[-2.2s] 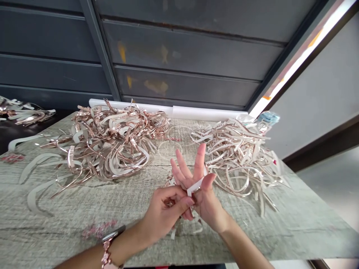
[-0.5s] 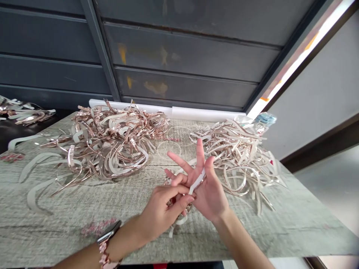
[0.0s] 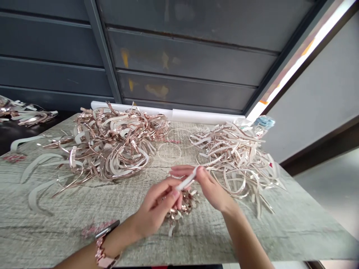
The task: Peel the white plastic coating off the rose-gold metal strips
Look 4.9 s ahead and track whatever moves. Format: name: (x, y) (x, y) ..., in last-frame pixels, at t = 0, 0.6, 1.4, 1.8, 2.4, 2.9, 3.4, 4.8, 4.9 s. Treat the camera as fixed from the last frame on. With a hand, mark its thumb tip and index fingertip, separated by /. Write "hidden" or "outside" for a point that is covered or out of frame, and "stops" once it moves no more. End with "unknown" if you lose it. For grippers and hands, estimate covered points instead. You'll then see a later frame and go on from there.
white-coated rose-gold strip: hidden hidden hidden hidden (128, 132) (128, 102) (195, 182) (196, 227) (196, 228)
left hand: (177, 189)/(187, 191) (175, 192)/(190, 188) (163, 161)/(167, 159) (183, 184)/(190, 182) (188, 195)/(191, 176) (182, 185)/(183, 165) (169, 164)/(175, 167) (173, 179)/(176, 178) (173, 179)/(174, 182)
right hand: (197, 161)/(177, 177) (181, 185)/(171, 172) (229, 116)/(228, 119) (161, 142)/(163, 145) (134, 134)/(131, 139) (126, 109)/(123, 109) (186, 147)/(186, 156) (179, 178)/(180, 193) (179, 179)/(180, 193)

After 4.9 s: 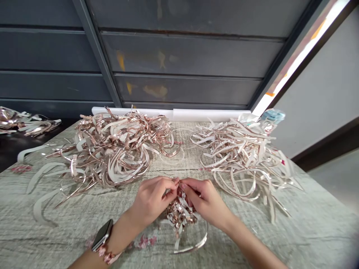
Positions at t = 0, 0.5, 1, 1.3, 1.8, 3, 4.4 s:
white-coated rose-gold strip: (203, 241) (206, 238) (208, 237) (207, 236) (207, 239) (171, 184) (203, 206)
left hand: (175, 185)/(176, 189) (174, 185)/(175, 186) (166, 175)/(159, 178) (175, 183)/(176, 182) (170, 175)/(161, 174) (164, 175)/(166, 191) (205, 218)/(197, 235)
right hand: (181, 185)/(183, 200) (182, 182)/(182, 197) (180, 182)/(178, 195) (180, 182)/(182, 197) (180, 183)/(177, 196) (180, 200)/(171, 174) (211, 179)/(201, 157)

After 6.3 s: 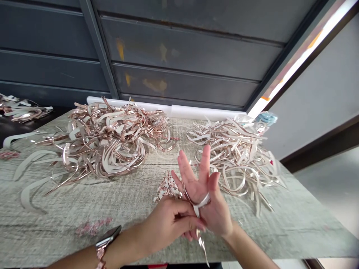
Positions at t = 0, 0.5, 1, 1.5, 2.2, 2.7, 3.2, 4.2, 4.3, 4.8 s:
white-coated rose-gold strip: (203, 203) (211, 188) (202, 198) (200, 204) (211, 183) (206, 199) (199, 191) (214, 190) (212, 188) (201, 183)
left hand: (205, 224)/(202, 234) (195, 213)/(184, 222) (184, 202)/(176, 203) (197, 208)/(195, 225) (196, 215)/(185, 234) (188, 195)/(184, 200) (195, 208)/(194, 221) (193, 231)/(193, 214) (180, 234)/(186, 205) (186, 194)/(189, 199)
right hand: (220, 165)/(195, 147) (228, 152)/(211, 139) (226, 163)/(198, 145) (218, 182)/(191, 155) (236, 155)/(217, 141) (228, 181)/(190, 156) unknown

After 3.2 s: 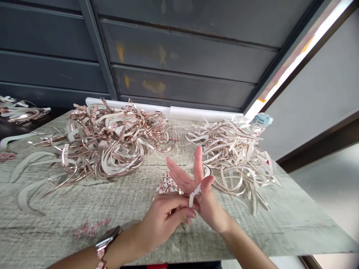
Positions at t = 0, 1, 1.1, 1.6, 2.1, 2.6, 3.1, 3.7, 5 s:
white-coated rose-gold strip: (197, 191) (212, 189) (210, 186) (199, 182) (182, 166) (179, 165) (273, 120) hidden hidden
left hand: (193, 207)/(192, 219) (192, 229)/(191, 213) (179, 231)/(184, 204) (185, 194)/(187, 198) (174, 184)/(178, 186) (176, 204)/(188, 203) (183, 193)/(190, 195) (198, 204)/(188, 190) (167, 175)/(169, 162)

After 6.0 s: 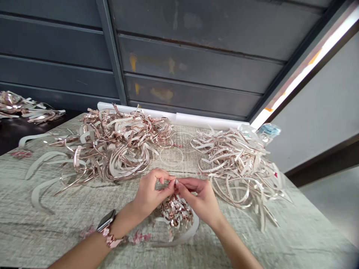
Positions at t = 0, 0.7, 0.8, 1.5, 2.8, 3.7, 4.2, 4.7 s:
white-coated rose-gold strip: (195, 226) (192, 203) hidden hidden hidden hidden hidden hidden
left hand: (172, 180)/(164, 183) (189, 175)/(191, 178) unknown
right hand: (176, 184)/(170, 185) (197, 171)/(194, 164) (166, 206)/(159, 189) (129, 230)/(145, 194) (143, 221)/(155, 191) (144, 221)/(152, 195) unknown

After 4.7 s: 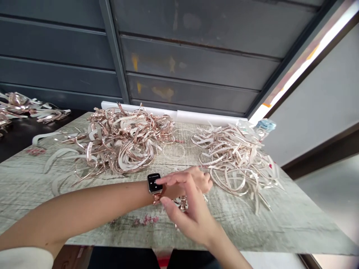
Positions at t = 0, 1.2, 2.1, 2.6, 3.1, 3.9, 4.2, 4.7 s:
right hand: (163, 201)/(164, 188) (169, 202)/(171, 177) (152, 223)/(158, 180) (201, 162)/(203, 146) (161, 183)/(149, 179) (178, 179)/(164, 173) (218, 186)/(209, 168) (164, 219)/(160, 191)

